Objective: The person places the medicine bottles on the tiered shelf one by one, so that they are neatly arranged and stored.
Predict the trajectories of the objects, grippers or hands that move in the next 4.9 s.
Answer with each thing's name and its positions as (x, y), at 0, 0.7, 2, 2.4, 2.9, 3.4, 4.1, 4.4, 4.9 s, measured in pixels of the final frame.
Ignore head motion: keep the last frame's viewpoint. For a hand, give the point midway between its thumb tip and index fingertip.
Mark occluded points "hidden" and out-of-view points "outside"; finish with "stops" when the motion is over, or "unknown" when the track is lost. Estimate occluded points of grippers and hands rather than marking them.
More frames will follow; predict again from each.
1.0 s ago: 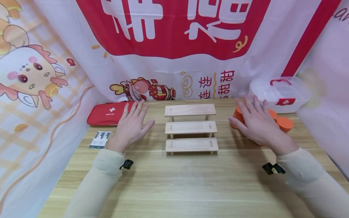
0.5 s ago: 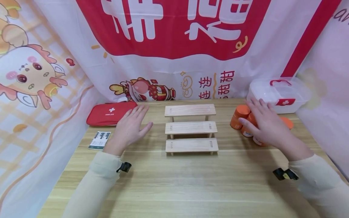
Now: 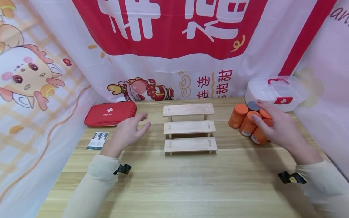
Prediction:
orange medicine bottle: (282, 125) (282, 125) (278, 127) (278, 127) (279, 128) (280, 127) (295, 123) (301, 117) (289, 110)
left hand: (147, 119) (155, 134) (166, 145) stops
right hand: (250, 112) (280, 116) (280, 125) (277, 123) (276, 124) (279, 124) (300, 117) (308, 112) (297, 105)

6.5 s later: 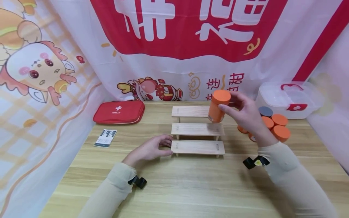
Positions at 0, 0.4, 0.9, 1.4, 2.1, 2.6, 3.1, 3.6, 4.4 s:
orange medicine bottle: (219, 106) (207, 104) (195, 101) (186, 100) stops
right hand: (219, 99) (206, 97) (194, 95) (185, 93) unknown

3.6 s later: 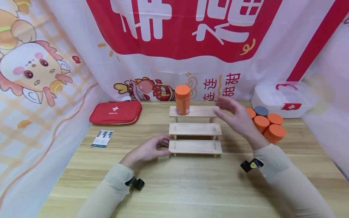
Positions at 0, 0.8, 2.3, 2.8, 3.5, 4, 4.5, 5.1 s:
right hand: (212, 104) (240, 117) (283, 133) (274, 132) (274, 133) (274, 134) (278, 134) (282, 131)

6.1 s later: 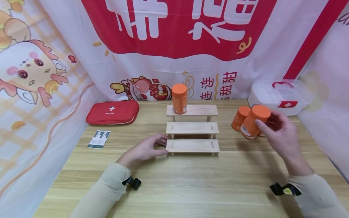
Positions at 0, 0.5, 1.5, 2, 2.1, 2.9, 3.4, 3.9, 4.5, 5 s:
orange medicine bottle: (255, 121) (243, 113) (214, 98) (205, 98) stops
right hand: (258, 114) (246, 104) (214, 90) (204, 92) (203, 92) (204, 92) (205, 92) (209, 92) (222, 98) (240, 105)

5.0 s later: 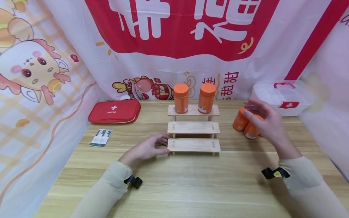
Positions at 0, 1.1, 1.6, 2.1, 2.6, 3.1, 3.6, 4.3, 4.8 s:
orange medicine bottle: (271, 121) (271, 121) (271, 122) (271, 122) (271, 123) (273, 125) (279, 127) (279, 126) (262, 123)
right hand: (242, 105) (277, 117) (271, 119) (269, 120) (269, 120) (273, 121) (281, 122) (282, 120) (266, 117)

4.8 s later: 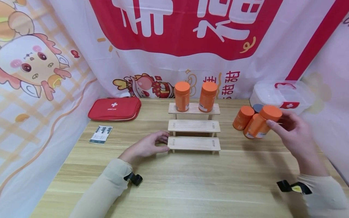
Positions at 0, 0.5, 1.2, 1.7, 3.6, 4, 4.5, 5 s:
orange medicine bottle: (263, 122) (246, 120) (224, 118) (207, 118) (182, 115) stops
right hand: (267, 116) (249, 115) (225, 114) (208, 113) (181, 110) (181, 110) (182, 110) (193, 113)

